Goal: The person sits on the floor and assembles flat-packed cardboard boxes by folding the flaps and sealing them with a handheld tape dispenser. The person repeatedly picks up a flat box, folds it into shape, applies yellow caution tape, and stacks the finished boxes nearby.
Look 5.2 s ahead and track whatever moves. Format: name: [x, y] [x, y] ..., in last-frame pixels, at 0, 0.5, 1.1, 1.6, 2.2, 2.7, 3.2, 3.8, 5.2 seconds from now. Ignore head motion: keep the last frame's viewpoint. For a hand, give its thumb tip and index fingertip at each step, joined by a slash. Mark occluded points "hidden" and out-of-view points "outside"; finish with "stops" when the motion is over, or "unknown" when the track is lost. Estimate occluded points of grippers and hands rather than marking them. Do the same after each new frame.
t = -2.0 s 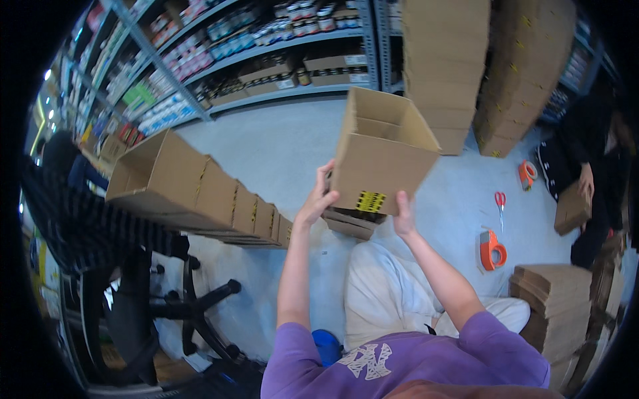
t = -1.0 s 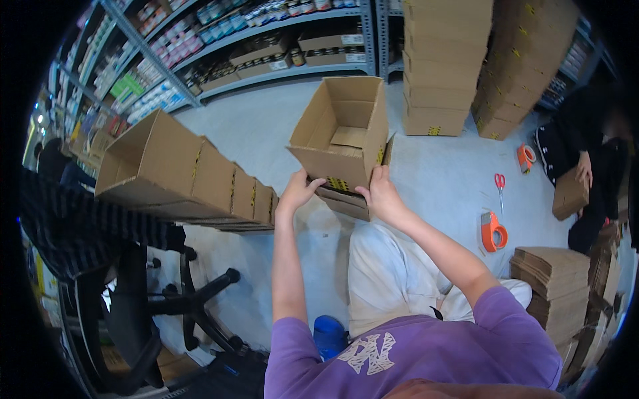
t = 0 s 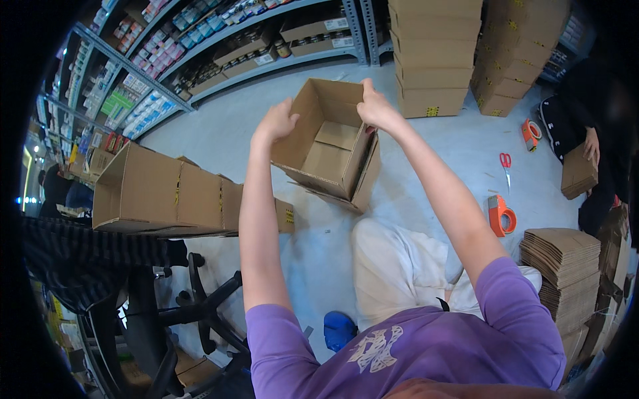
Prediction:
cardboard box with yellow tape: [324, 140] [324, 143] [341, 137] stops
cardboard box with crossed yellow tape: hidden hidden hidden [572, 230] [466, 180] [456, 199] [469, 195] [475, 206] [467, 222]
left hand: [296, 116]/[290, 107] [298, 120]/[293, 107] [408, 113]/[402, 85] [519, 221]/[527, 212] [454, 186]/[434, 163] [449, 187]/[420, 157] [448, 162]/[444, 143] [457, 189]/[461, 183] [457, 192]/[449, 184]
right hand: [363, 106]/[364, 89] [358, 106]/[361, 92] [551, 184]/[553, 183] [568, 224]/[574, 230] [473, 245]/[480, 213] [465, 216]/[471, 206] [487, 182]/[492, 172] [458, 212]/[467, 184] [486, 230]/[491, 227]

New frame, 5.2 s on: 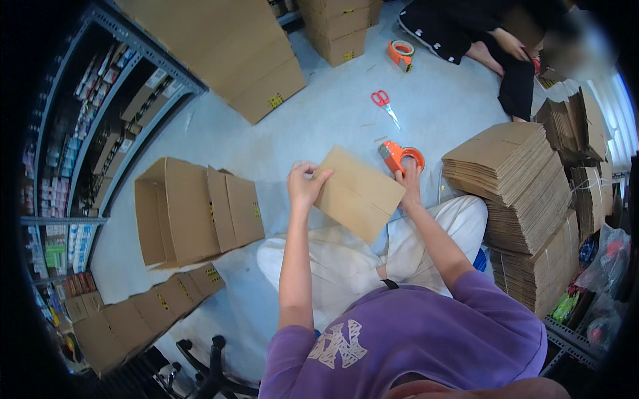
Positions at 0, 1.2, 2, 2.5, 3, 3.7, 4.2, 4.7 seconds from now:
cardboard box with crossed yellow tape: [357, 195] [352, 190] [364, 189] [360, 194] [345, 174] stops
orange tape dispenser: [401, 159] [365, 194] [381, 215] [425, 240] [437, 218] [390, 192] [396, 201] [419, 218]
left hand: [329, 172]/[317, 170] [333, 168]/[339, 178] [324, 167]/[311, 162] [345, 157]/[327, 142] [364, 206]/[390, 191] [357, 170]/[360, 174] [316, 150]/[314, 152] [376, 175]/[365, 138]
right hand: [395, 180]/[399, 175] [378, 216]/[369, 199] [391, 229]/[384, 210] [423, 256]/[419, 238] [439, 230]/[430, 211] [407, 220]/[397, 195] [407, 223]/[398, 200] [423, 238]/[413, 216]

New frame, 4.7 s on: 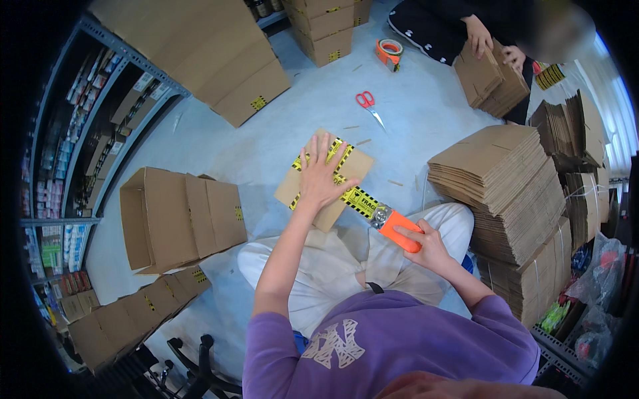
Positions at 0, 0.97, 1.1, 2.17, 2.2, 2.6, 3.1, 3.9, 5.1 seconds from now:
cardboard box with crossed yellow tape: [324, 180] [331, 185] [327, 194] [87, 208] [89, 210] [95, 201] [115, 202] [112, 203] [121, 181]
orange tape dispenser: [397, 227] [403, 166] stops
left hand: [357, 180]/[346, 142] [317, 191]/[295, 166] [321, 210]/[305, 176] [89, 276]/[95, 246] [91, 275]/[97, 246] [97, 261]/[113, 226] [112, 252]/[103, 239] [121, 254]/[96, 243] [133, 240]/[124, 223]
right hand: [404, 246]/[393, 224] [368, 193]/[364, 189] [366, 195]/[343, 200] [108, 172]/[122, 164] [110, 172]/[124, 164] [113, 175]/[129, 141] [150, 173]/[147, 158] [146, 173]/[140, 149] [150, 142]/[153, 125]

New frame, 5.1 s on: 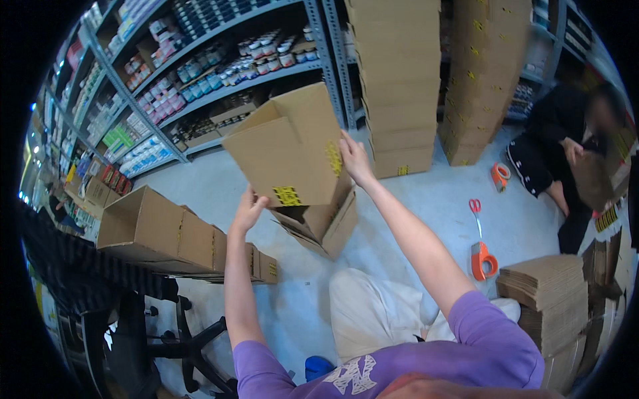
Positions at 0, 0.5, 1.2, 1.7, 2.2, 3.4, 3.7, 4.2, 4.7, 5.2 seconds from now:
cardboard box with crossed yellow tape: [290, 150] [284, 147] [284, 158] [277, 169] [275, 169] [297, 167] stops
cardboard box with yellow tape strip: hidden hidden hidden hidden hidden hidden [541, 269] [550, 257] [445, 220] [423, 243]
left hand: [265, 199]/[260, 181] [256, 196]/[250, 183] [198, 163]/[201, 156] [236, 163]/[232, 156] [234, 169]/[232, 158] [332, 243]/[326, 230] [401, 270]/[405, 253] [414, 302]/[419, 292] [435, 234]/[417, 217] [426, 239]/[400, 227]
right hand: [338, 143]/[341, 134] [335, 159]/[341, 139] [326, 128]/[329, 133] [301, 126]/[300, 120] [298, 132]/[299, 129] [527, 242]/[533, 244] [541, 258]/[546, 264] [540, 250]/[553, 254] [453, 266]/[455, 256] [431, 261]/[425, 255]

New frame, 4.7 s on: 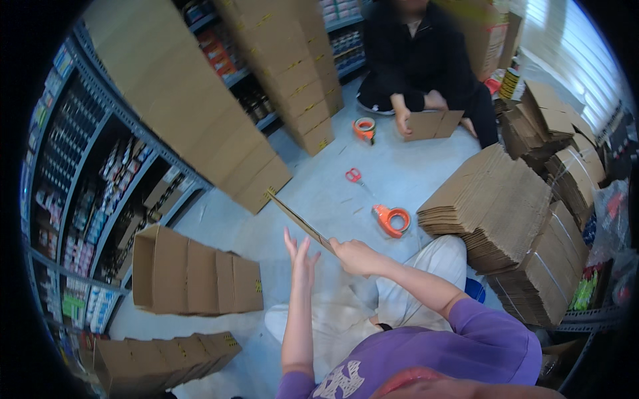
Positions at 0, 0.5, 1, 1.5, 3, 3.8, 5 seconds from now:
cardboard box with yellow tape strip: [305, 224] [310, 250] [304, 254] [310, 252] [329, 245] [329, 240] [342, 259]
left hand: [304, 241]/[287, 234] [308, 247]/[288, 248] [271, 248]/[241, 233] [277, 233]/[271, 231] [294, 248]/[293, 247] [304, 243]/[299, 237] [312, 246]/[309, 250]
right hand: [342, 257]/[339, 246] [322, 264]/[321, 258] [335, 251]/[332, 245] [315, 233]/[316, 225] [313, 252]/[304, 235] [330, 246]/[315, 229] [385, 239]/[385, 232]

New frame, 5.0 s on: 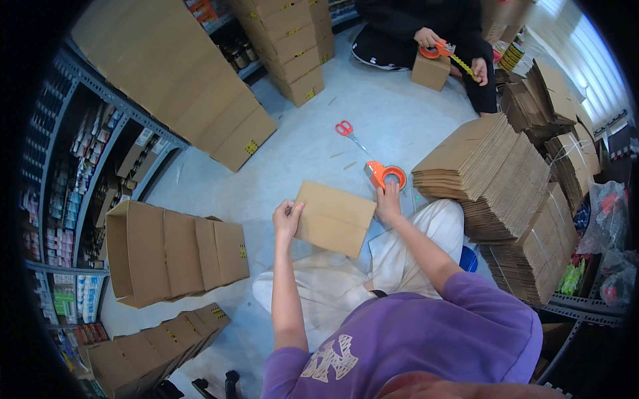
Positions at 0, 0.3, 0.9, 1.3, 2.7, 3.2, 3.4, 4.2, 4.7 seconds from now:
cardboard box with yellow tape strip: [334, 218] [331, 218] [328, 223] [333, 216] [340, 216] [331, 212] [328, 205] [313, 204] [313, 204]
orange tape dispenser: [385, 176] [383, 176] [340, 208] [341, 219] [376, 228] [391, 235] [403, 233] [363, 221] [353, 219]
left hand: [301, 205]/[298, 208] [300, 205]/[294, 208] [304, 203]/[294, 202] [291, 201]/[309, 210] [326, 190]/[304, 177] [368, 227]/[357, 201] [358, 229]/[360, 201] [309, 204]/[321, 207] [315, 203]/[318, 205]
right hand: [378, 197]/[378, 190] [382, 190]/[382, 183] [357, 230]/[348, 205] [356, 241]/[345, 222] [382, 245]/[377, 234] [386, 238]/[382, 233] [394, 234]/[391, 228] [377, 241]/[366, 221] [371, 239]/[355, 221]

